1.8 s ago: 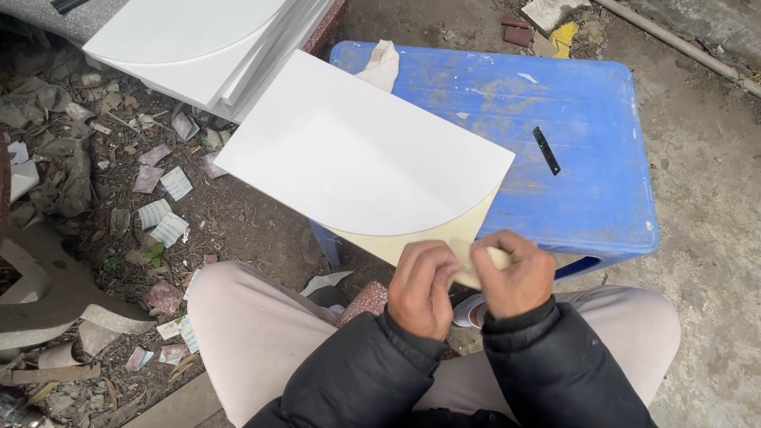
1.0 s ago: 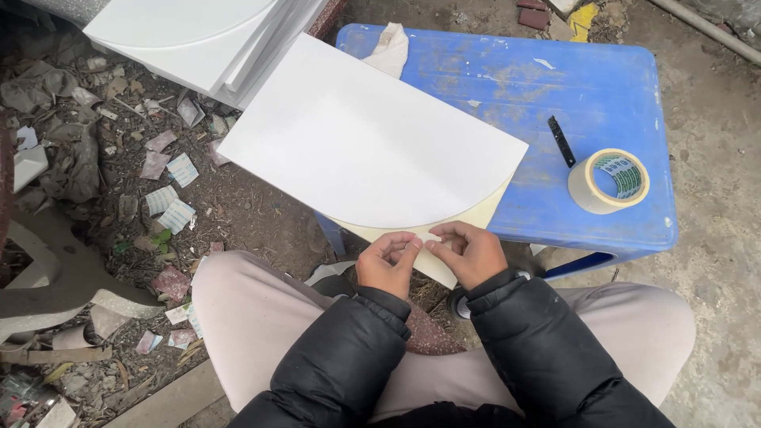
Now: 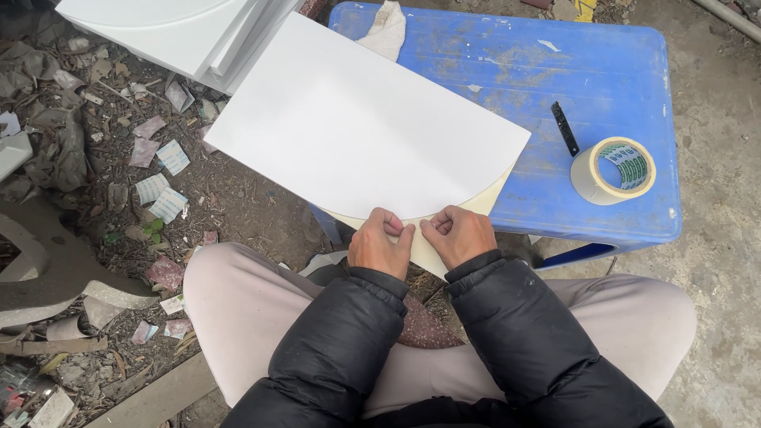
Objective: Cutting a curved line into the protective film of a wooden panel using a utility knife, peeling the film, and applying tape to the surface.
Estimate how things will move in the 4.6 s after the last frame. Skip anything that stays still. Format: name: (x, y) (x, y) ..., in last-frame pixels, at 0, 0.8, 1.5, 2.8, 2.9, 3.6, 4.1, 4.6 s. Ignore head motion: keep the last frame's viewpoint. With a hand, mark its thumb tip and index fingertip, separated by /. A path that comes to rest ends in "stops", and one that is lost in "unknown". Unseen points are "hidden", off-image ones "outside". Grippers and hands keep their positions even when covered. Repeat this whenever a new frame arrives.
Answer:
left hand: (410, 228)/(399, 230) (412, 225)/(402, 229) (411, 224)/(403, 230) (418, 265)/(413, 225) (412, 261)/(411, 227) (406, 259)/(409, 220) (383, 254)/(393, 222) (339, 243)/(352, 216)
right hand: (427, 221)/(434, 228) (426, 221)/(434, 229) (426, 220)/(436, 230) (437, 234)/(427, 222) (452, 229)/(441, 216) (436, 236)/(425, 220) (478, 216)/(467, 202) (517, 191)/(504, 175)

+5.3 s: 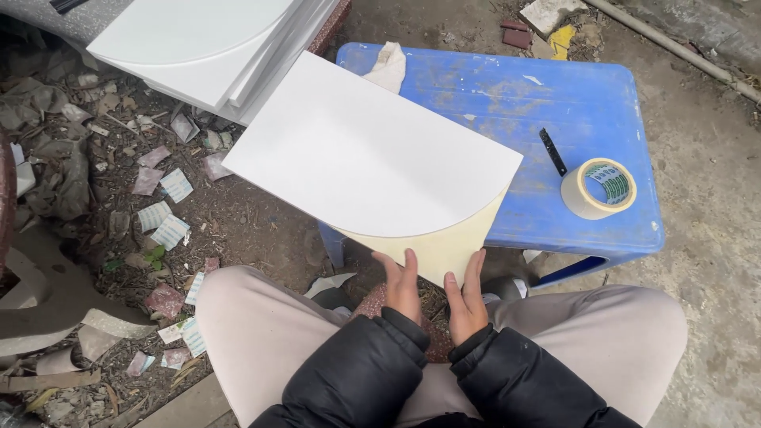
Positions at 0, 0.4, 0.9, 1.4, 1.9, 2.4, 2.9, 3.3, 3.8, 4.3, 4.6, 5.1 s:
white wooden panel with taped corner: (371, 166) (368, 164) (384, 144) (417, 106) (445, 135) (401, 126) (403, 148) stops
roll of masking tape: (598, 189) (598, 189) (598, 189) (598, 189) (598, 189) (598, 189) (598, 189) (594, 188) (521, 190) (502, 224) (490, 263) (452, 284)
left hand: (404, 248)/(371, 254) (314, 232)/(303, 232) (212, 136)/(221, 126) (245, 77)/(233, 48) (241, 133)/(217, 108) (238, 153)/(199, 121) (265, 170)/(255, 163) (271, 178)/(261, 171) (420, 205)/(402, 168) (481, 224)/(481, 220) (450, 260)/(452, 258) (425, 277)/(401, 249)
right hand: (451, 273)/(480, 250) (471, 258)/(464, 255) (505, 202)/(492, 192) (567, 137)/(540, 141) (645, 145)/(616, 169) (557, 186)/(535, 189) (501, 212)/(498, 245) (587, 211)/(599, 184) (512, 213)/(522, 204) (476, 256)/(483, 248) (467, 274)/(475, 270) (432, 301)/(436, 275)

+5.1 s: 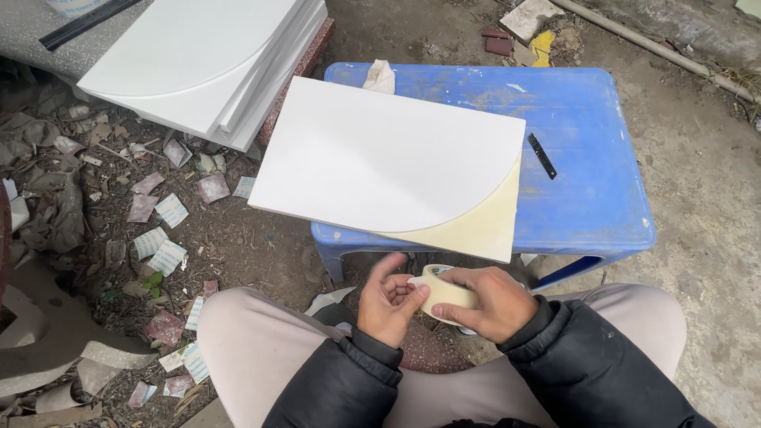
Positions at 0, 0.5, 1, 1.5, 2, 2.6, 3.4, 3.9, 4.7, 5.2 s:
roll of masking tape: (449, 294) (465, 279) (490, 269) (497, 247) (483, 269) (600, 193) stops
long strip of masking tape: hidden (425, 276) (414, 272) (442, 265) (449, 290) (390, 256) (423, 257) (399, 225) stops
left hand: (425, 287)/(399, 260) (409, 264)/(403, 264) (373, 259)/(356, 245) (469, 279)/(453, 243) (461, 271)/(461, 274) (381, 253)/(366, 224) (414, 296)/(378, 223) (377, 223)/(379, 217) (371, 228)/(365, 221) (374, 225)/(369, 223)
right hand: (433, 310)/(435, 284) (444, 277)/(468, 273) (466, 265)/(491, 272) (474, 266)/(494, 264) (465, 264)/(477, 273) (537, 207)/(571, 184) (435, 259)/(439, 253) (419, 223)/(422, 216) (419, 233)/(425, 226) (425, 231)/(431, 221)

